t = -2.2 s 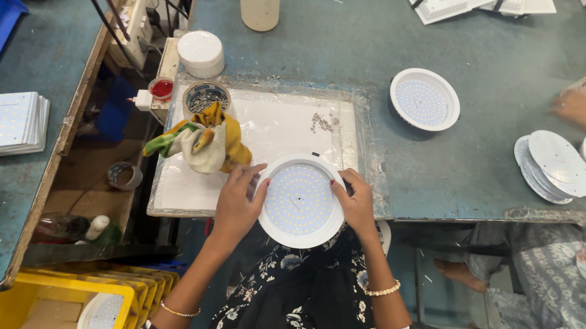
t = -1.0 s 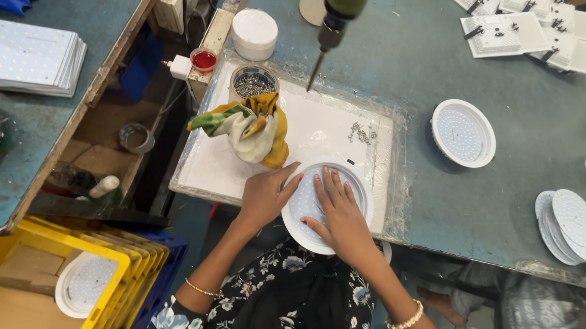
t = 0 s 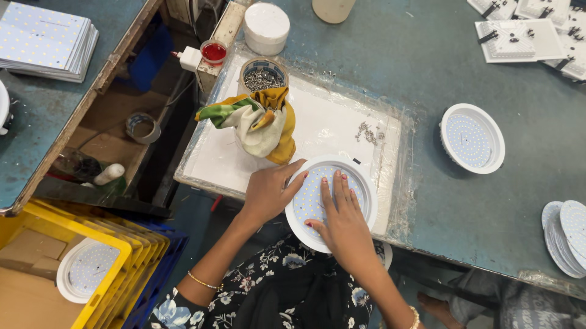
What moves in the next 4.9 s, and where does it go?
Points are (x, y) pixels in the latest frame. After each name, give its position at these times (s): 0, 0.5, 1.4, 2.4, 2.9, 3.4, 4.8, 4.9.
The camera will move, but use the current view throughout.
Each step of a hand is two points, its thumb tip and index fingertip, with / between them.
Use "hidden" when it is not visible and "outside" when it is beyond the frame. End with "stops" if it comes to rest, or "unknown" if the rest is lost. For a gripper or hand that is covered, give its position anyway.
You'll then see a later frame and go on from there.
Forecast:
left hand: (306, 176)/(304, 161) (306, 174)/(304, 160) (304, 176)/(301, 162) (351, 126)/(349, 124) (359, 132)/(360, 126) (357, 130)/(360, 125) (283, 208)/(281, 200) (284, 211)/(282, 204)
right hand: (306, 223)/(325, 180) (305, 221)/(328, 179) (304, 222)/(324, 182) (380, 200)/(381, 193) (380, 202)/(382, 195) (377, 203)/(378, 196) outside outside

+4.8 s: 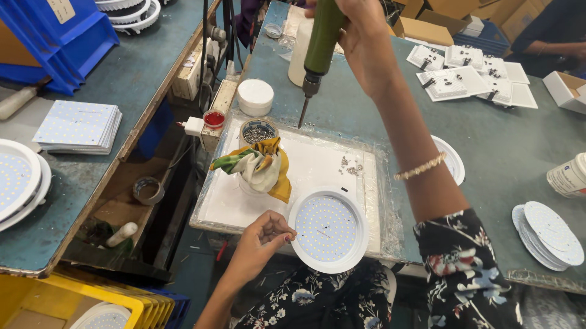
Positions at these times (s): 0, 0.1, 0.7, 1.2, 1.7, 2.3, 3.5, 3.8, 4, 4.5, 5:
green electric screwdriver: (325, 32) (326, 38) (440, 99) (455, 149) (448, 157) (414, 174) (366, 187) (353, 183) (342, 181) stops
small metal screw: (295, 235) (295, 236) (318, 253) (327, 259) (322, 257) (315, 237) (306, 236) hidden hidden hidden hidden
left hand: (289, 236)/(286, 229) (290, 239)/(287, 233) (313, 256)/(306, 245) (320, 261)/(312, 247) (322, 259)/(315, 239) (292, 223)/(285, 222) (295, 215)/(290, 230) (294, 215)/(290, 229) (299, 223)/(288, 227) (297, 217)/(286, 208) (305, 230)/(327, 193)
right hand: outside outside (516, 107)/(378, 152) (523, 168)/(404, 185) (520, 172)/(400, 186) (444, 197)/(362, 184) (381, 213)/(323, 198) (371, 206)/(317, 192) (356, 209)/(310, 194) (356, 213)/(307, 196) (357, 211)/(310, 191)

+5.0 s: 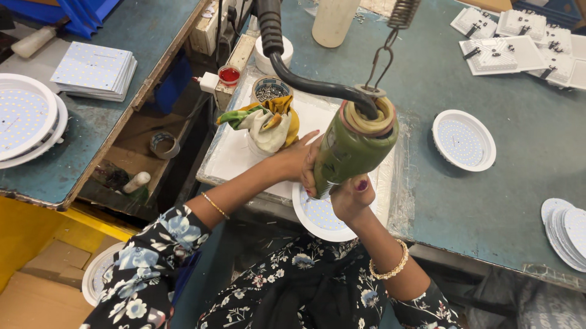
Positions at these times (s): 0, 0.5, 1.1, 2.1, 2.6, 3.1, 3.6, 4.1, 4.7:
green electric screwdriver: (353, 148) (357, 140) (354, 154) (532, 178) (487, 170) (499, 171) (538, 158) (511, 157) (521, 159)
left hand: (313, 198)/(340, 163) (314, 196)/(339, 161) (311, 204)/(339, 166) (355, 128)/(352, 124) (349, 131)/(346, 123) (362, 129)/(360, 126) (354, 232)/(360, 218) (356, 235)/(356, 215) (355, 234)/(351, 214)
right hand: (366, 180)/(319, 156) (366, 171)/(327, 150) (362, 186)/(321, 165) (578, 220)/(470, 181) (519, 200)/(443, 174) (539, 200)/(455, 175) outside/(463, 169) (564, 189)/(444, 168) (575, 195)/(447, 172)

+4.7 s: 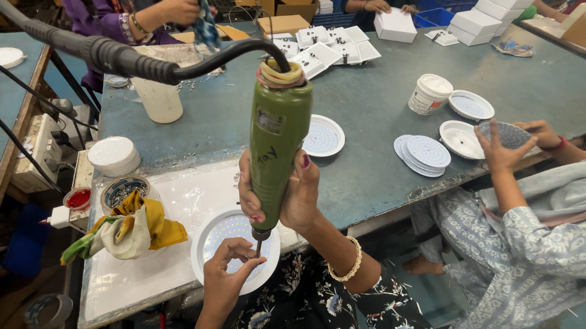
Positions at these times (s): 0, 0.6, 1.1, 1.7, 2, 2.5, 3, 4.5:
green electric screwdriver: (277, 146) (282, 139) (277, 145) (282, 155) (281, 152) (281, 160) (300, 133) (307, 149)
small metal screw: (257, 259) (251, 228) (246, 226) (240, 224) (241, 224) (241, 227) hidden hidden
left hand: (262, 260)/(249, 246) (249, 251)/(237, 224) (254, 258)/(240, 227) (252, 256)/(237, 227) (252, 257)/(238, 227) (252, 259)/(237, 229) (238, 224)/(229, 212) (226, 177)/(226, 174)
right hand: (310, 153)/(250, 179) (306, 150)/(257, 159) (296, 158)/(255, 165) (297, 170)/(257, 173) (296, 168)/(255, 171) (296, 178)/(255, 180) (326, 148)/(273, 155) (336, 167)/(283, 176)

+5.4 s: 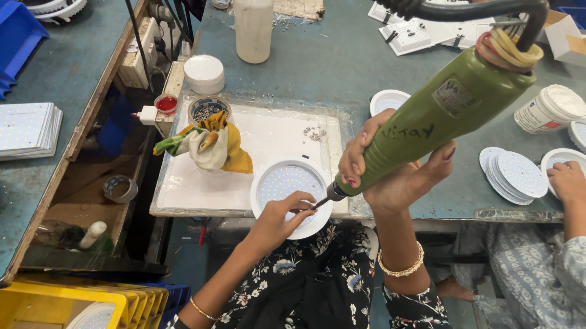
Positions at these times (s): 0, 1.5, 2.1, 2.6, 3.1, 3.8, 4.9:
green electric screwdriver: (430, 119) (435, 122) (435, 122) (408, 173) (392, 184) (407, 168) (450, 146)
small metal screw: (311, 209) (309, 213) (310, 212) (304, 219) (301, 217) hidden hidden
left hand: (311, 214)/(312, 201) (311, 217)/(313, 195) (311, 217)/(311, 195) (295, 218)/(301, 183) (293, 219)/(300, 186) (291, 215)/(301, 187) (325, 120)/(322, 116)
right hand: (469, 150)/(372, 147) (466, 155)/(377, 151) (473, 156)/(378, 154) (423, 201)/(354, 180) (411, 213)/(348, 186) (431, 194)/(360, 175) (481, 174)/(398, 160)

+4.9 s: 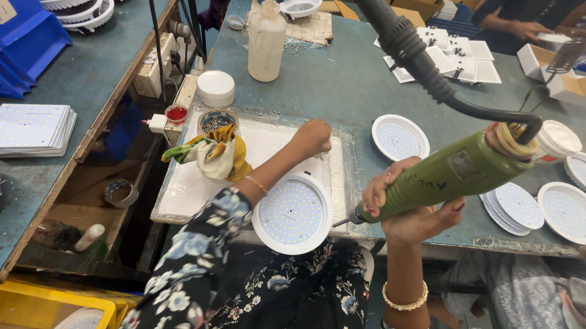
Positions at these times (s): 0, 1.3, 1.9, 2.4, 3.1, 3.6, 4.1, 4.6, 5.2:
green electric screwdriver: (444, 175) (437, 148) (356, 110) (331, 102) (326, 114) (373, 118) (387, 139) (397, 142) (410, 165)
small metal screw: hidden (304, 222) (287, 191) (285, 189) stops
left hand: (326, 140)/(324, 136) (298, 227)/(297, 221) (264, 201)/(255, 190) (270, 192)/(258, 202) stops
right hand: (473, 204)/(395, 185) (478, 183)/(375, 166) (381, 133)/(322, 126) (347, 121)/(302, 124) (342, 131)/(297, 132) (394, 139)/(339, 135) (406, 160)/(353, 154) (415, 165)/(360, 155) (353, 162)/(367, 160)

